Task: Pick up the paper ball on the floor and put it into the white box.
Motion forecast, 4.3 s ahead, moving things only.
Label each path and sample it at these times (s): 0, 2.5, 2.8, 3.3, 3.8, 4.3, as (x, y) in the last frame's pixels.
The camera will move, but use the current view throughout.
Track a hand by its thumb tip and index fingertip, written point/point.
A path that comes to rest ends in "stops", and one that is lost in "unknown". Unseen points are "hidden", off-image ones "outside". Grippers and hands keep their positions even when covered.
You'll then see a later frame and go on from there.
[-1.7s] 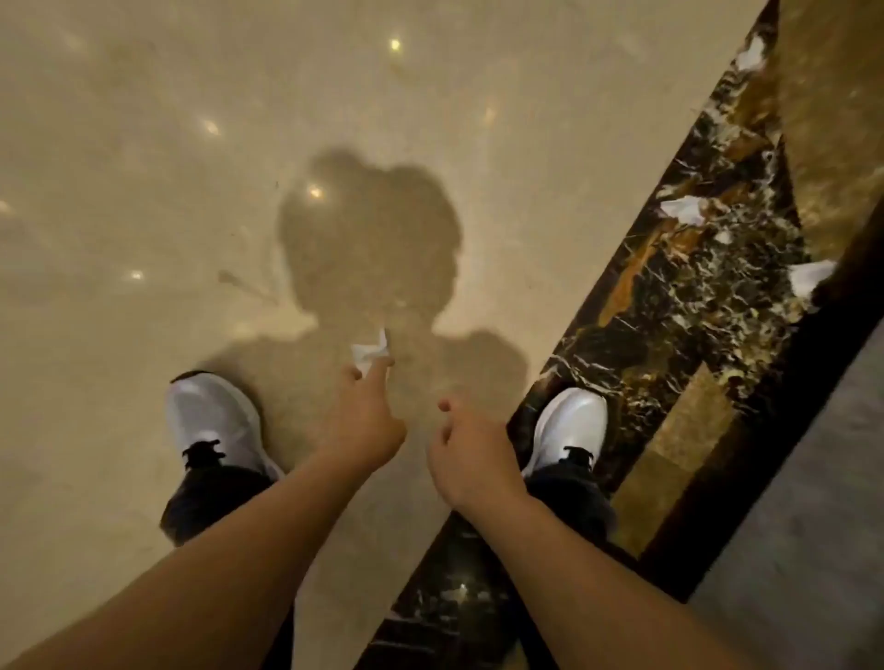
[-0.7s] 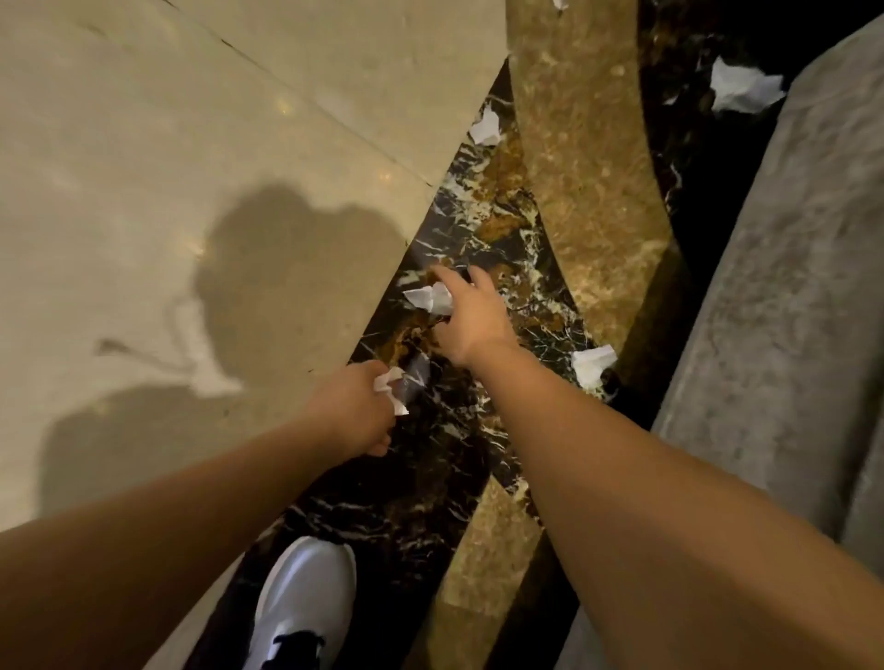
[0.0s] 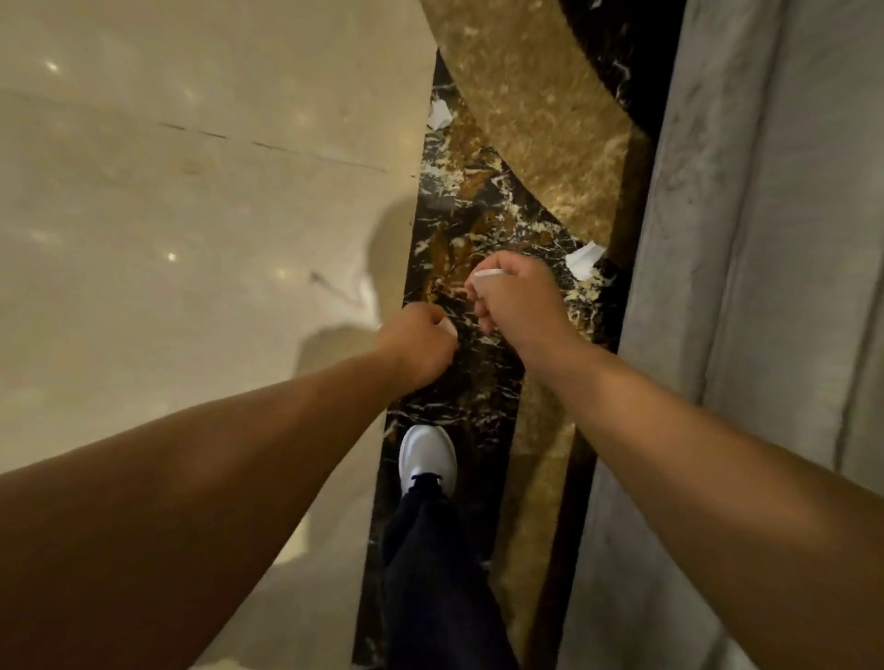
left hand: (442, 338)/(457, 344) outside outside outside outside unknown
right hand: (479, 283)/(468, 293) outside outside outside outside unknown

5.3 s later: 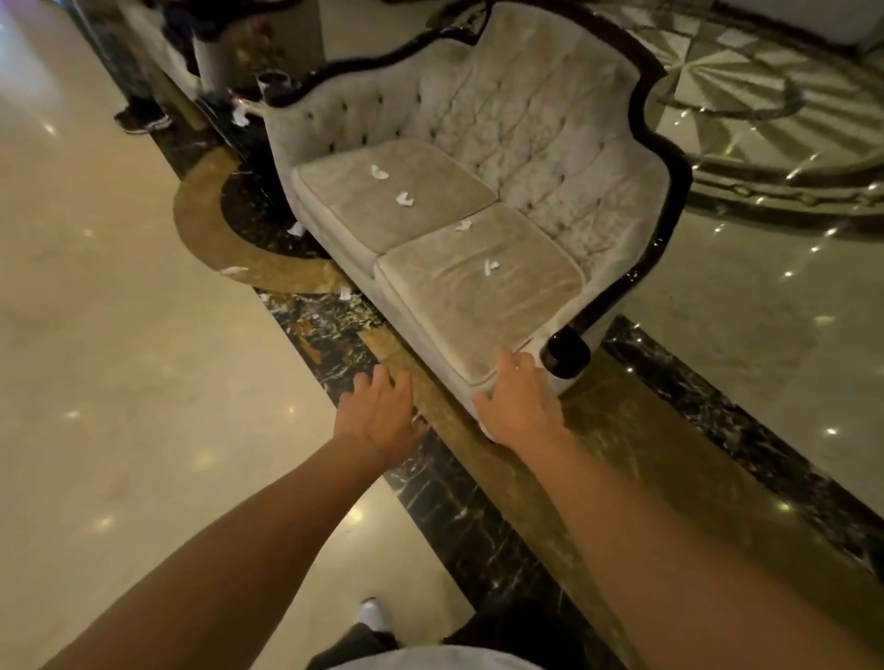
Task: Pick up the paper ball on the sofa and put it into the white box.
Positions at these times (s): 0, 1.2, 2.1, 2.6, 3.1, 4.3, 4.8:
crumpled white paper ball: (490, 267) (490, 267) hidden hidden hidden outside outside
left hand: (432, 417)/(405, 378) (478, 191)/(471, 189) (472, 249)/(479, 238) (471, 234)/(474, 233) (436, 226)/(439, 232) outside outside
right hand: (479, 385)/(498, 350) (505, 219)/(522, 214) (480, 275)/(494, 265) (488, 264)/(489, 257) (488, 230)/(484, 229) outside outside

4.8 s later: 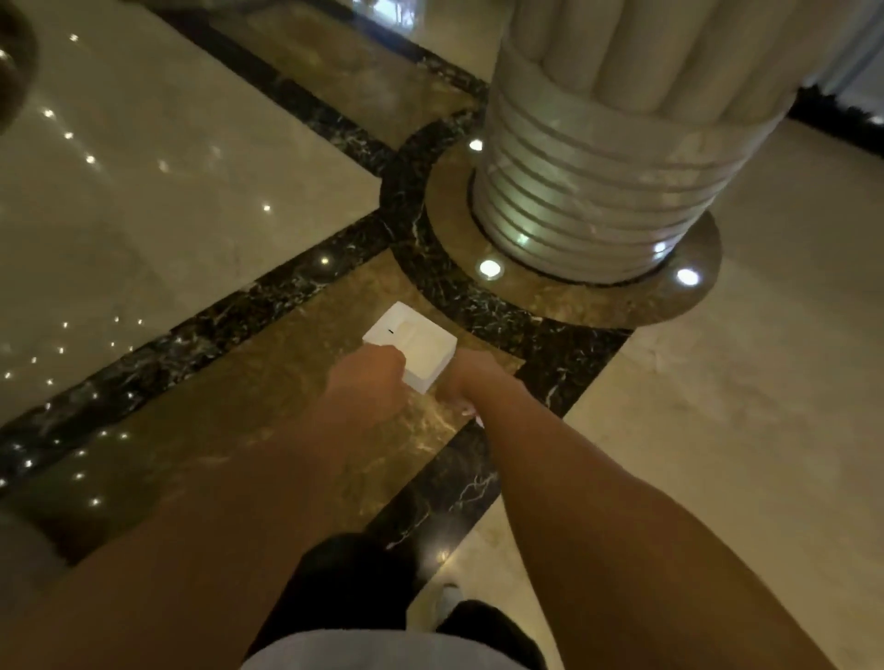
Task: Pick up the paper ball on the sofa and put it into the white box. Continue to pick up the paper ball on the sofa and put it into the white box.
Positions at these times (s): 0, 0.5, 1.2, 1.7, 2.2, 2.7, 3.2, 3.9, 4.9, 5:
left hand: (404, 385)/(393, 373) (390, 286)/(390, 294) (408, 333)/(406, 333) (381, 338)/(381, 341) (281, 381)/(260, 383) outside outside unknown
right hand: (437, 388)/(450, 375) (407, 283)/(412, 288) (420, 314)/(421, 320) (395, 307)/(397, 318) (256, 375)/(254, 367) outside outside unknown

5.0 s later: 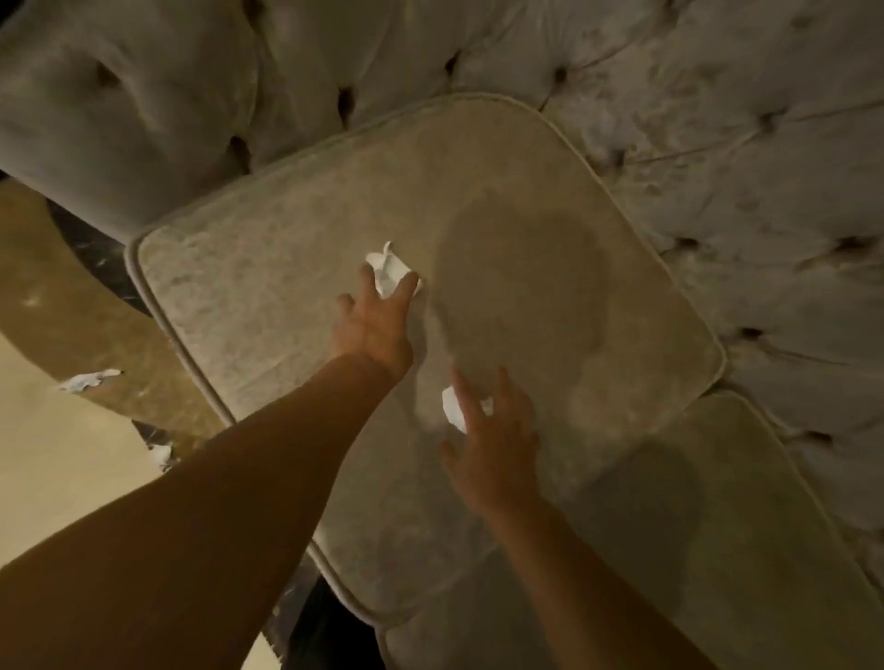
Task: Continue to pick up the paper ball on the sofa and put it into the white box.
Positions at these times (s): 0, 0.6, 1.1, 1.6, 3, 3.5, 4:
crumpled white paper ball: (463, 407) (476, 408) outside hidden hidden hidden hidden
left hand: (399, 342)/(414, 276) (382, 409)/(386, 376) outside unknown
right hand: (439, 434)/(453, 366) (462, 450)/(455, 438) outside unknown

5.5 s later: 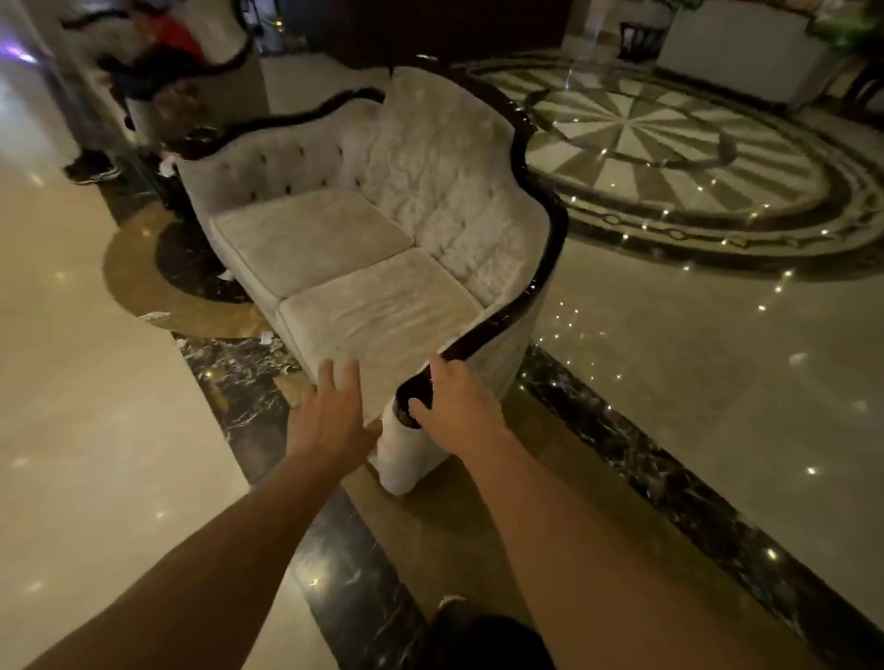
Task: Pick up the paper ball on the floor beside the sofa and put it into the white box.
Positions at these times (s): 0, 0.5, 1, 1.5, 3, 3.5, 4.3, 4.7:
crumpled white paper ball: (267, 337) (267, 337) (267, 337) (267, 337) hidden hidden (142, 125) (134, 108)
left hand: (383, 421)/(352, 363) (270, 373)/(232, 356) (156, 310)/(152, 313) (132, 244)/(129, 245) unknown
right hand: (412, 394)/(432, 350) (335, 333)/(328, 315) (208, 276)/(207, 262) (179, 224)/(177, 214) unknown

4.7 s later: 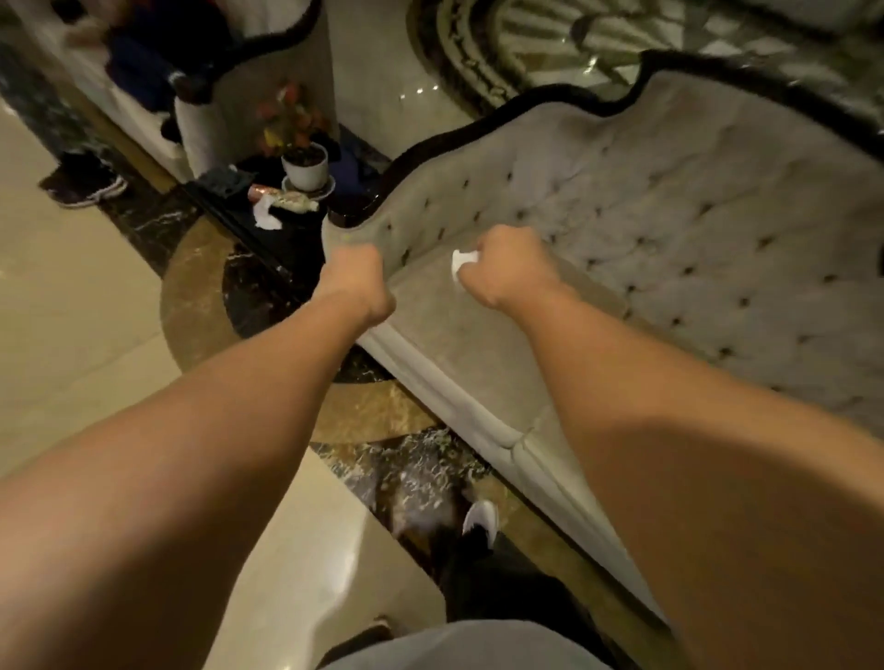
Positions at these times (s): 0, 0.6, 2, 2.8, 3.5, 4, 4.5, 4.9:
crumpled white paper ball: (463, 263) outside outside hidden hidden hidden hidden hidden
left hand: (378, 296)/(377, 284) outside outside outside outside outside outside outside
right hand: (468, 261)/(480, 263) outside outside outside outside outside outside outside

